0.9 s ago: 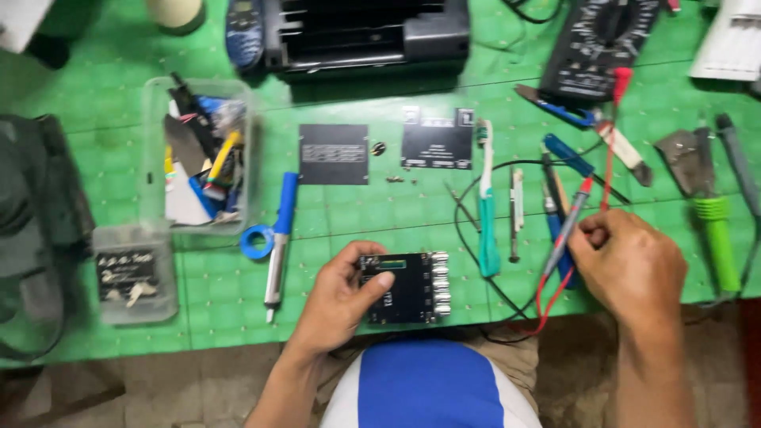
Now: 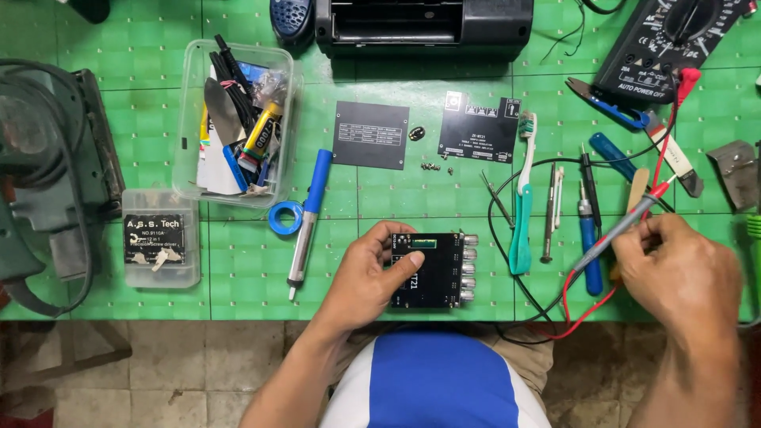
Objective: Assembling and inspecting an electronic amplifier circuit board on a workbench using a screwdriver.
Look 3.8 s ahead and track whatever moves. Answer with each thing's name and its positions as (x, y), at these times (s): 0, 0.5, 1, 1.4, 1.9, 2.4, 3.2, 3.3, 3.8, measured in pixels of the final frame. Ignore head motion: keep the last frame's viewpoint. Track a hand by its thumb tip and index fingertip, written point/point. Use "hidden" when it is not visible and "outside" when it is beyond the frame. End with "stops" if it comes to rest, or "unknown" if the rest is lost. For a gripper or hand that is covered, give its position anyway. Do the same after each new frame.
small wooden-handled paintbrush: (628, 224) (640, 223) (660, 235) (445, 220) (440, 203) stops
right hand: (626, 234)/(636, 252) (655, 226)/(644, 216) (704, 250)/(698, 235) (449, 203)/(449, 209) (456, 229)/(455, 207) (431, 320)/(443, 260) (435, 307)/(443, 245) stops

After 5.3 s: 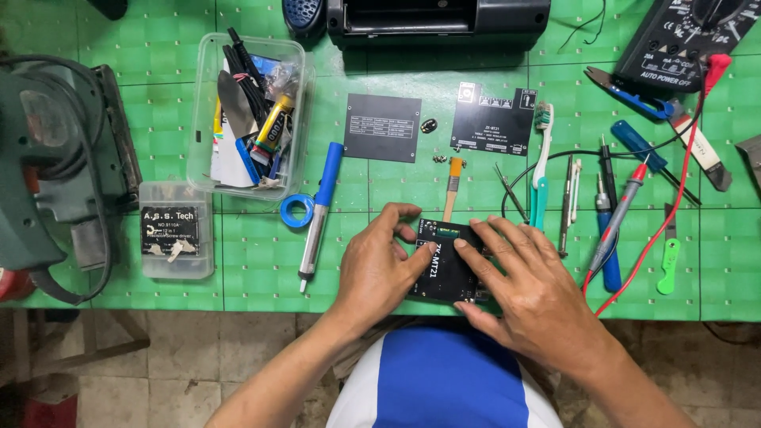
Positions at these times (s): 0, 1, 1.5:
right hand: (456, 300)/(458, 242) (453, 306)/(445, 233) (456, 309)/(459, 233)

